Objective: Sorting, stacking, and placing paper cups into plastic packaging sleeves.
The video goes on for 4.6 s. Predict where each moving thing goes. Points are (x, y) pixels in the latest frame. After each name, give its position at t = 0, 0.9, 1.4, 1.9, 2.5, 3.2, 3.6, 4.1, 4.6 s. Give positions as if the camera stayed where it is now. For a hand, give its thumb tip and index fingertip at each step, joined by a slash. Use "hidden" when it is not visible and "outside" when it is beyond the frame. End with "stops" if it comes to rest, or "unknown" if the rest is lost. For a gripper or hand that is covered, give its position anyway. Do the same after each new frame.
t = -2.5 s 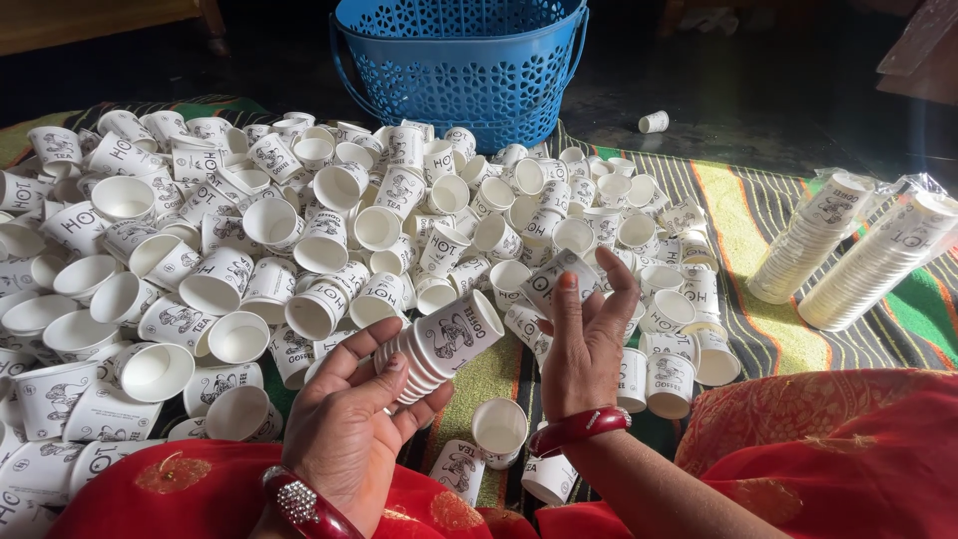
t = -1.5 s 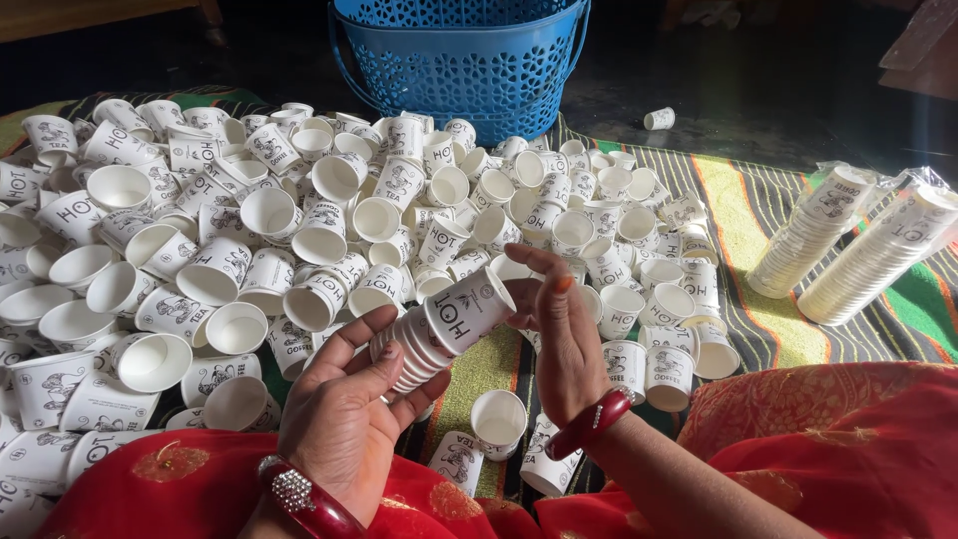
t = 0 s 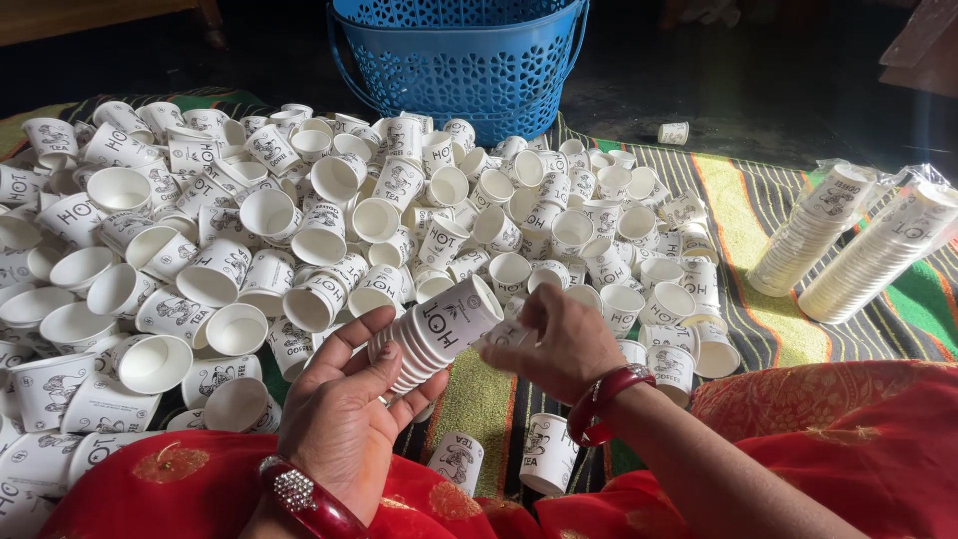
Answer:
white printed paper cup: (506, 338) (525, 287) (477, 316) hidden hidden hidden hidden hidden hidden
right hand: (486, 359)/(528, 328) (517, 297)/(546, 269) (464, 337)/(493, 293) (458, 376)/(463, 330) (446, 413)/(440, 397) (458, 385)/(484, 373) (549, 271)/(562, 280) (563, 251)/(569, 242) (523, 275)/(545, 268)

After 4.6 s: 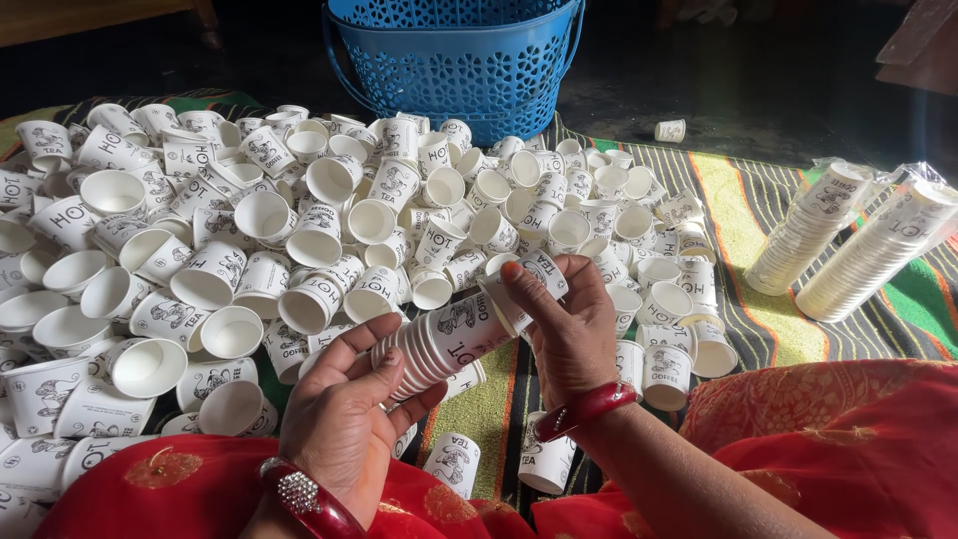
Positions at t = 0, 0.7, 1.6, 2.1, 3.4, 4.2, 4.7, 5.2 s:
stack of nested paper cups: (437, 343) (456, 353) (474, 357) (475, 358) (466, 357) stops
white printed paper cup: (525, 289) (517, 321) hidden hidden hidden hidden hidden hidden
white printed paper cup: hidden hidden hidden hidden (569, 309) (548, 306) (499, 332) hidden
left hand: (394, 348)/(398, 324) (414, 364)/(420, 332) (417, 362)/(424, 338) (420, 361)/(427, 337) (417, 360)/(423, 338) (414, 358)/(418, 339) stops
right hand: (518, 274)/(540, 267) (519, 304)/(539, 312) (550, 338)/(561, 297) (544, 347)/(548, 324) (572, 277)/(581, 276) (547, 284)/(563, 288) (557, 304)/(526, 313) (529, 351)/(529, 327)

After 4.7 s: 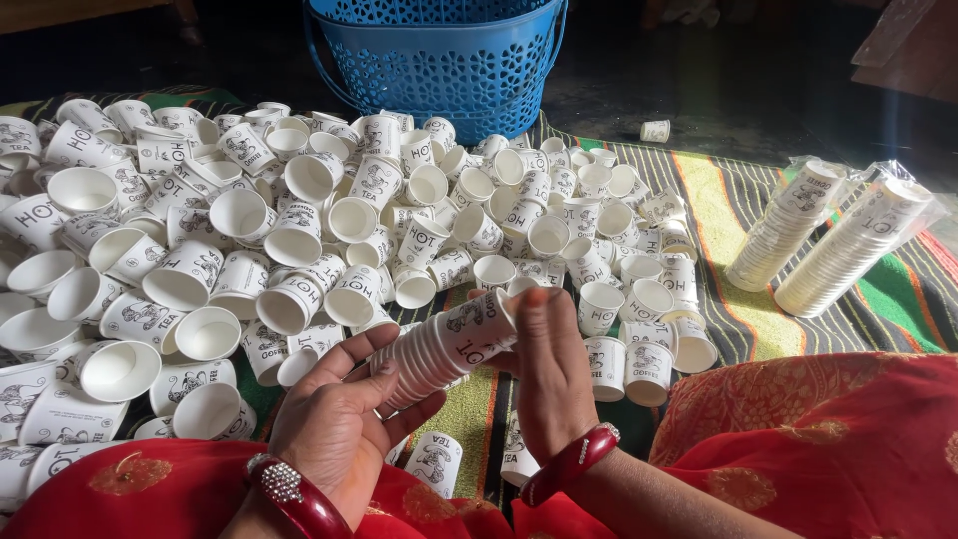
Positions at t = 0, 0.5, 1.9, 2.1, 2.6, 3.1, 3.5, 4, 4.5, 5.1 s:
white printed paper cup: hidden hidden hidden hidden hidden (532, 295) (547, 278) (504, 308) hidden hidden
right hand: (537, 297)/(508, 307) (512, 346)/(513, 321) (450, 392)/(471, 339) (450, 383)/(487, 319) (477, 364)/(503, 281) (522, 336)/(520, 268) (554, 242)/(551, 245) (502, 289)/(521, 293) (536, 310)/(523, 302) (535, 360)/(522, 333)

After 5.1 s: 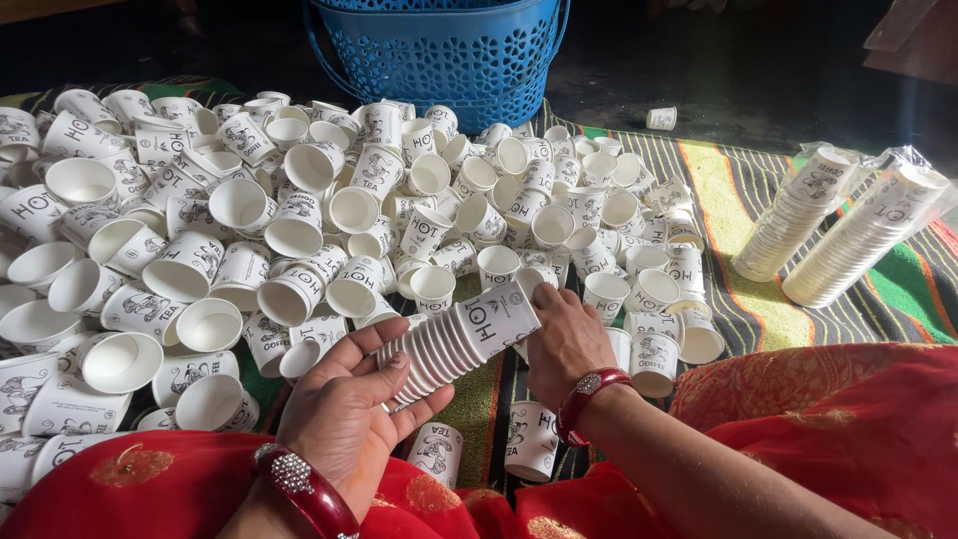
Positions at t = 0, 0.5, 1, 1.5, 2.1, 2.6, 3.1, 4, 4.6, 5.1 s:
stack of nested paper cups: (457, 340) (457, 342) (458, 341) (450, 333) (446, 339) (443, 333) (420, 318) (411, 319) (414, 316) (429, 321)
white printed paper cup: hidden hidden hidden (539, 291) (531, 267) (531, 261) (522, 254) (514, 262) (504, 281) (476, 300)
left hand: (398, 350)/(405, 328) (399, 350)/(406, 329) (400, 349)/(404, 329) (390, 345)/(395, 326) (390, 348)/(396, 327) (383, 351)/(386, 323) (363, 339)/(352, 302) (344, 332)/(344, 305) (345, 332)/(344, 304) (358, 334)/(356, 306)
right hand: (539, 351)/(525, 325) (529, 339)/(519, 307) (515, 331)/(529, 292) (550, 293)/(520, 257) (536, 265)/(551, 254) (530, 265)/(564, 230) (514, 268)/(543, 211) (495, 289)/(548, 216) (481, 307)/(530, 237) (454, 334)/(489, 252)

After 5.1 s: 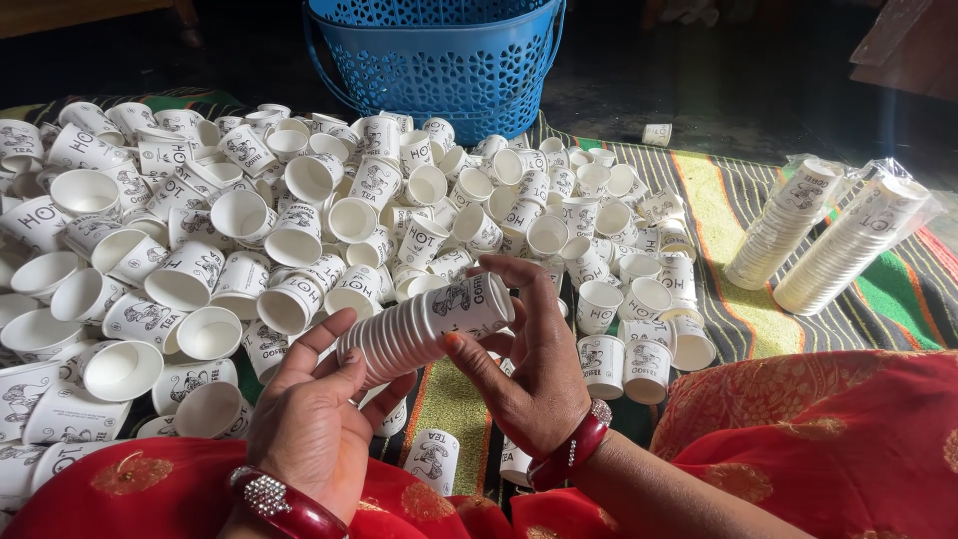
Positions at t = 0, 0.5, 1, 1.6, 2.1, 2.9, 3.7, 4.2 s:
stack of nested paper cups: (424, 329) (410, 323) (408, 324) (409, 324) (411, 324) (400, 319) (408, 338) (423, 339)
white printed paper cup: hidden hidden hidden (469, 343) (512, 286) (510, 297) (508, 297) (473, 319)
left hand: (353, 342)/(352, 314) (334, 340)/(340, 314) (334, 340)/(338, 315) (335, 343)/(338, 317) (339, 343)/(341, 318) (329, 340)/(333, 317) (349, 351)/(345, 326) (355, 356)/(353, 331)
right hand: (448, 342)/(483, 260) (415, 399)/(457, 319) (409, 468)/(387, 412) (441, 369)/(469, 354) (490, 315)/(513, 293) (480, 321)/(539, 267) (509, 327)/(488, 252) (492, 348)/(471, 256)

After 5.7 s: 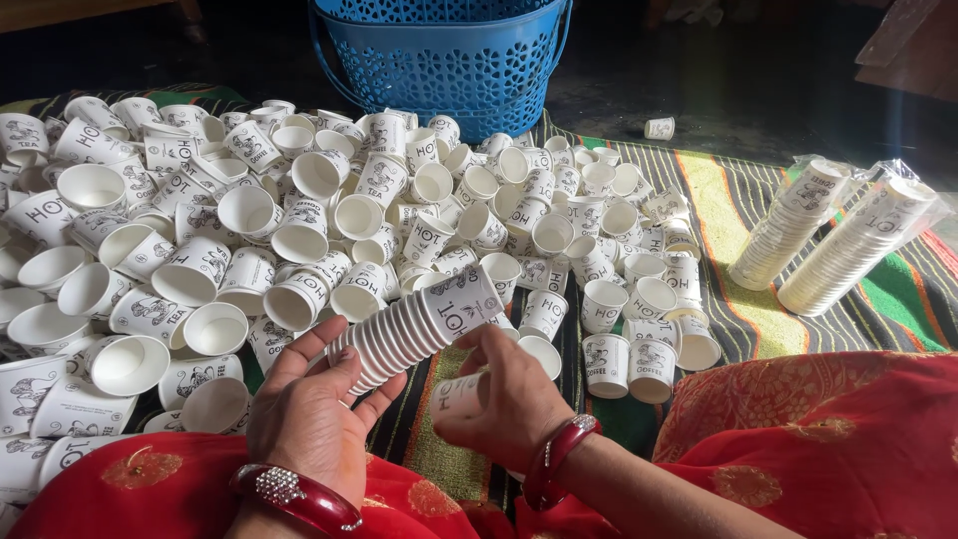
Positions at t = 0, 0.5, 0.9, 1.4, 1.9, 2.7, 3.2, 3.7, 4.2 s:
stack of nested paper cups: (412, 328) (410, 327) (414, 331) (417, 333) (429, 346) (437, 385) stops
white printed paper cup: (461, 398) (536, 297) (540, 283) (532, 285) (468, 326) hidden hidden hidden hidden
white printed paper cup: (533, 451) (533, 451) (533, 451) (533, 451) (533, 451) (533, 451) (528, 454) (520, 365) (509, 320)
left hand: (345, 348)/(341, 326) (341, 347)/(338, 324) (346, 347)/(342, 324) (348, 349)/(343, 325) (380, 359)/(379, 330) (462, 372)/(418, 332) (461, 373)/(409, 332) (460, 368)/(407, 331) (462, 368)/(412, 337)
right hand: (443, 420)/(468, 344) (515, 295)/(561, 287) (534, 259)/(553, 260) (524, 268)/(537, 262) (437, 373)/(469, 286) (489, 409)/(530, 382) (503, 442)/(560, 420) (506, 389)/(528, 329) (496, 341)/(521, 275)

